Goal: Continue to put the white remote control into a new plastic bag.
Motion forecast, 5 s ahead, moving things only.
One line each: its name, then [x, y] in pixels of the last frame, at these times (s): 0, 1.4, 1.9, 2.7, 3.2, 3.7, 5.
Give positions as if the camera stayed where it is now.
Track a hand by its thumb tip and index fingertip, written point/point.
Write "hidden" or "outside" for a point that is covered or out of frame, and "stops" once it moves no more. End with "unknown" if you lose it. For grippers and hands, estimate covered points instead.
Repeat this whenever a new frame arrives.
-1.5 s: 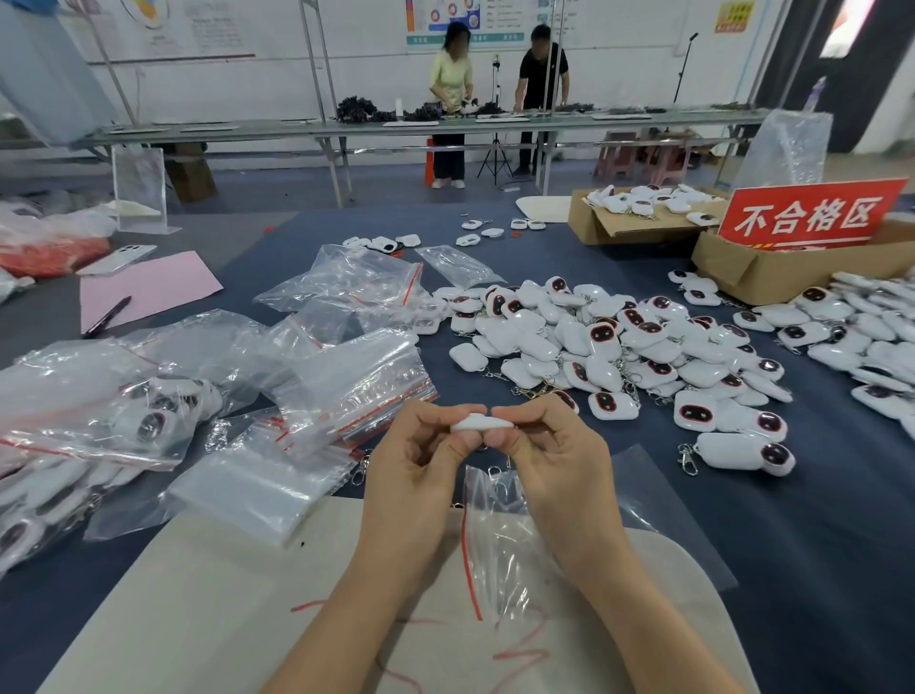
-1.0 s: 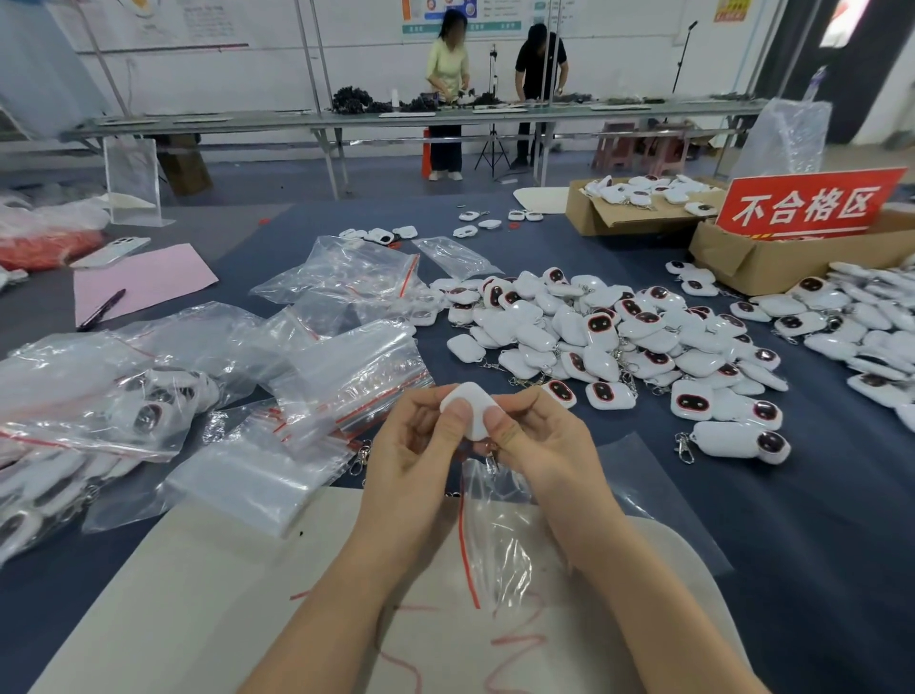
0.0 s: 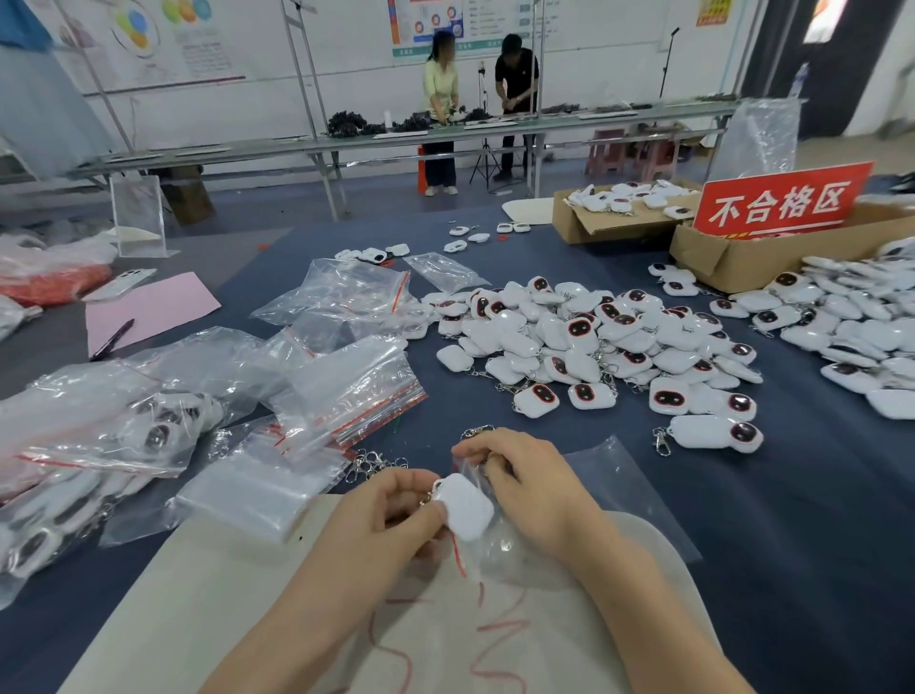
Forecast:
white keychain remote control: [463, 507] [505, 551] [547, 564] stops
white keychain remote control: [536, 401] [536, 401] [536, 401] [507, 403] stops
clear zip bag with red seal: [558, 515] [558, 532] stops
left hand: [440, 509]/[442, 492] [465, 514]/[481, 510] [449, 403]/[469, 401] [501, 401]/[510, 392] [498, 398]/[506, 394] [496, 402]/[509, 391] [511, 413]/[509, 379]
right hand: [499, 458]/[452, 452] [508, 446]/[480, 448] [527, 431]/[504, 395] [523, 390]/[509, 377] [512, 406]/[503, 383] stops

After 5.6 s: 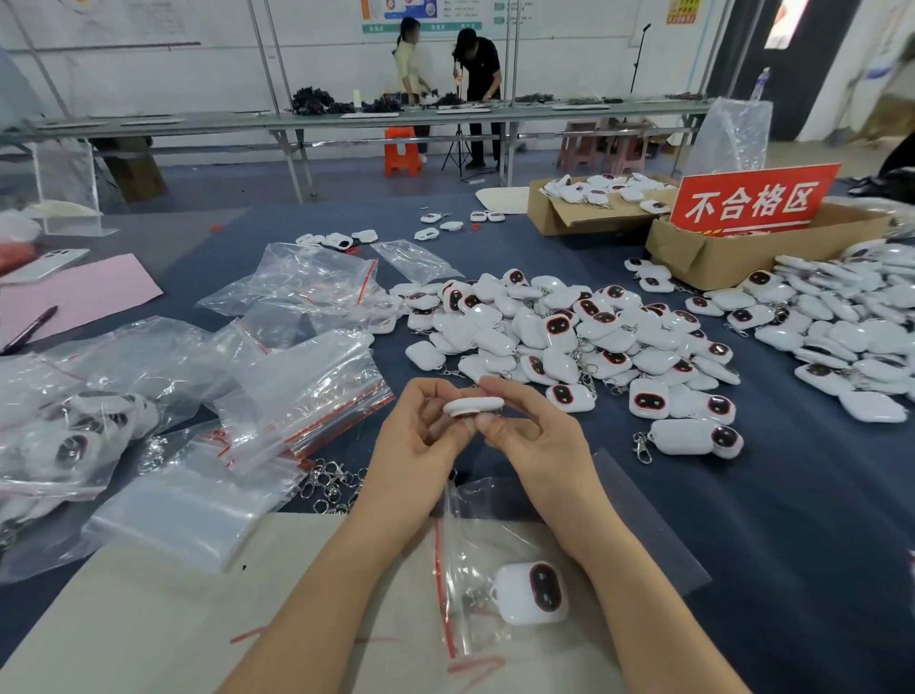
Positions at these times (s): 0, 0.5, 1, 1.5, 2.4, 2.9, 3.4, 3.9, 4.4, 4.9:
white keychain remote control: [473, 406] [476, 401] [477, 403] [479, 417] [391, 435] [460, 541] [511, 540] [511, 530] stops
white keychain remote control: [570, 398] [570, 398] [570, 398] [570, 398] [570, 398] [570, 398] [570, 398] [570, 398] [565, 399] [515, 404]
clear zip bag with red seal: [546, 561] [546, 561] [546, 561] [546, 561] [546, 561] [562, 560] [568, 553] [568, 545] [558, 547] [558, 547]
left hand: [476, 418]/[465, 398] [459, 414]/[472, 383] [462, 404]/[460, 381] [450, 417]/[466, 398] [376, 433]/[378, 422] [431, 530]/[431, 521] [425, 559]/[479, 544] [467, 519]/[471, 559] [390, 390]/[423, 398] [423, 396]/[444, 394]
right hand: [476, 415]/[480, 378] [486, 412]/[491, 371] [499, 399]/[475, 395] [495, 416]/[476, 392] [476, 423]/[454, 409] [456, 469]/[437, 451] [453, 464]/[436, 445] [477, 441]/[458, 437] [553, 390]/[572, 358] [509, 389]/[522, 381]

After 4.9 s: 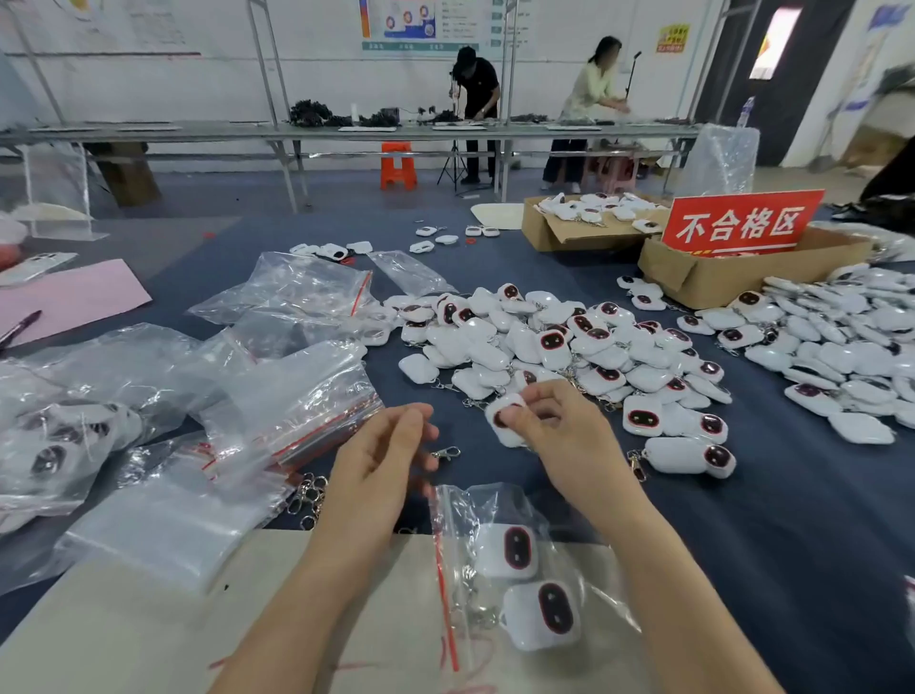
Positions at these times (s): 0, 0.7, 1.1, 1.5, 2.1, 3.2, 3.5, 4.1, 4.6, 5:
white keychain remote control: [509, 419] [441, 429] [441, 428] [446, 428] [442, 429] [438, 442] [431, 447] [451, 425] stops
left hand: [416, 411]/[437, 409] [433, 423]/[447, 417] [433, 426]/[448, 416] [434, 419]/[451, 407] [447, 445]/[447, 413] [437, 449]/[446, 432] [435, 452]/[430, 445] [443, 439]/[459, 409] [436, 436]/[431, 403] [426, 429]/[431, 408]
right hand: [503, 404]/[516, 397] [447, 430]/[451, 413] [452, 425]/[451, 411] [456, 426]/[451, 411] [453, 426]/[448, 408] [445, 451]/[444, 430] [445, 453]/[441, 429] [441, 445]/[433, 416] [458, 435]/[457, 407] [459, 431]/[445, 413]

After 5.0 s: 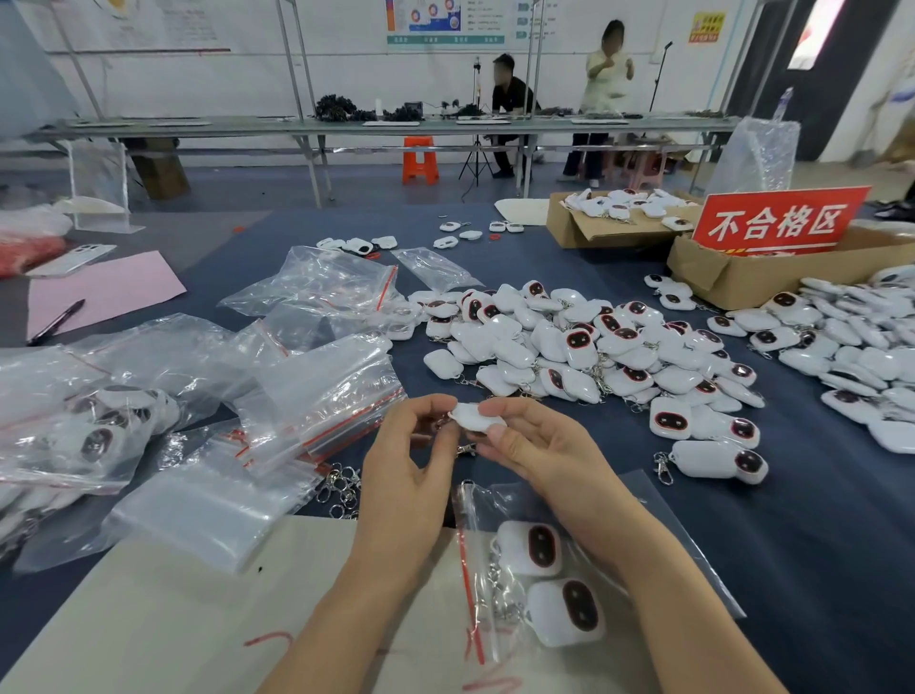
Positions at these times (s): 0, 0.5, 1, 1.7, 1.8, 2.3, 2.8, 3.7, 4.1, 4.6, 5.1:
white keychain remote control: [475, 418] [477, 417] [461, 414] [471, 524] [482, 515] [519, 522] [520, 511] stops
white keychain remote control: [580, 385] [580, 385] [580, 385] [580, 385] [580, 385] [580, 385] [580, 385] [493, 421] [486, 425] [488, 427] [488, 432]
left hand: [454, 425]/[459, 404] [457, 419]/[461, 402] [437, 408]/[445, 395] [449, 514]/[456, 510] [458, 508]/[455, 507] [469, 503]/[478, 547] [423, 414]/[443, 395] [479, 422]/[489, 410] [480, 435]/[485, 409] stops
right hand: [486, 427]/[472, 409] [493, 412]/[479, 401] [500, 407]/[477, 406] [474, 475]/[462, 465] [477, 477]/[462, 463] [479, 469]/[461, 452] [601, 411]/[603, 381] [498, 424]/[493, 405] [491, 436]/[485, 408] stops

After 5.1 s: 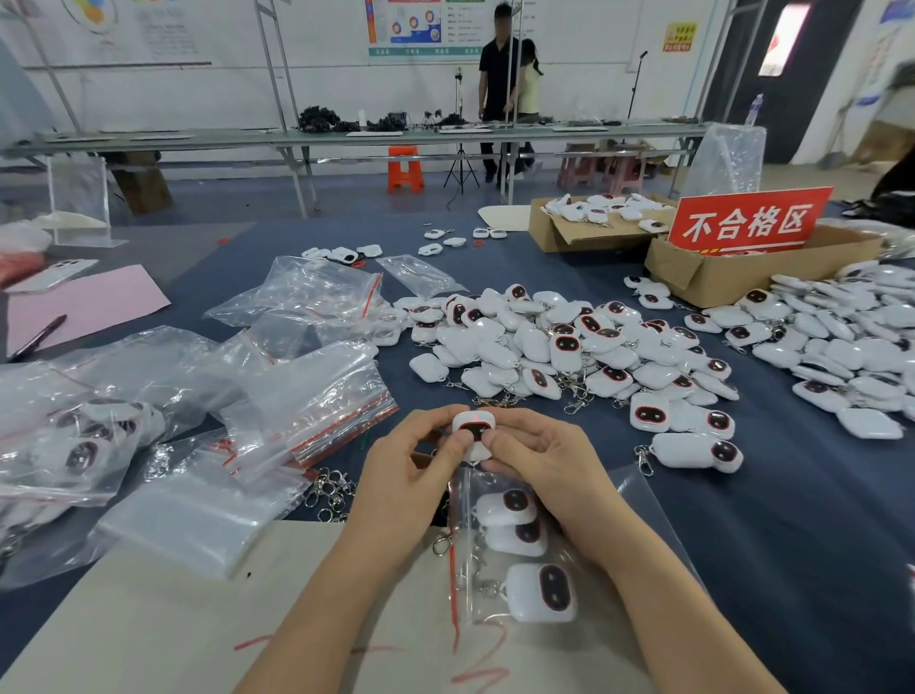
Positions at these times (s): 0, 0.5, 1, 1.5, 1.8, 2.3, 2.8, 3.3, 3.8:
left hand: [466, 434]/[473, 409] [471, 446]/[471, 406] [472, 449]/[471, 402] [458, 445]/[462, 426] [463, 434]/[469, 407] [471, 436]/[470, 411] [465, 434]/[465, 408] [456, 419]/[464, 409] [434, 425]/[455, 415]
right hand: [480, 433]/[469, 409] [480, 429]/[467, 407] [477, 433]/[464, 407] [472, 442]/[468, 413] [469, 435]/[472, 399] [490, 418]/[482, 385] [489, 414]/[475, 398] [498, 411]/[472, 408] [517, 393]/[478, 405]

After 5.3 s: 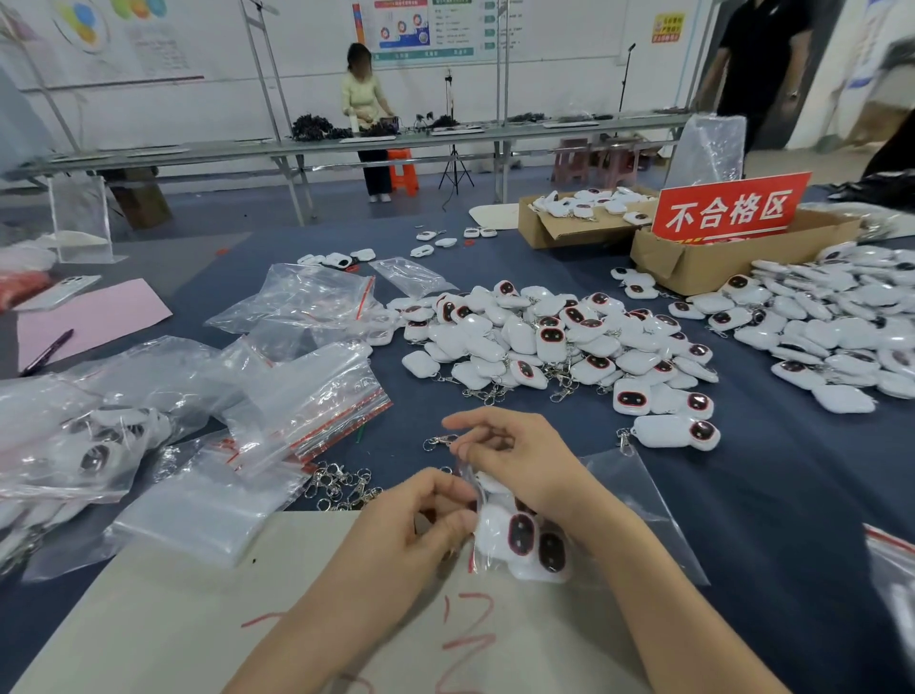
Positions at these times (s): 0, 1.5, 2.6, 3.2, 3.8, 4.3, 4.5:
white keychain remote control: [528, 373] [466, 371] [489, 394] [489, 399] [487, 399] [477, 404] [477, 402]
left hand: [470, 514]/[481, 502] [452, 345]/[452, 390] [489, 391]/[507, 380] [498, 409]/[507, 394] [496, 409]/[502, 394] [478, 415]/[471, 401] [477, 413]/[471, 399]
right hand: [460, 447]/[441, 424] [521, 379]/[513, 368] [499, 392]/[494, 379] [499, 392]/[497, 382] [500, 393]/[492, 381] [488, 412]/[484, 395] [488, 410]/[483, 391]

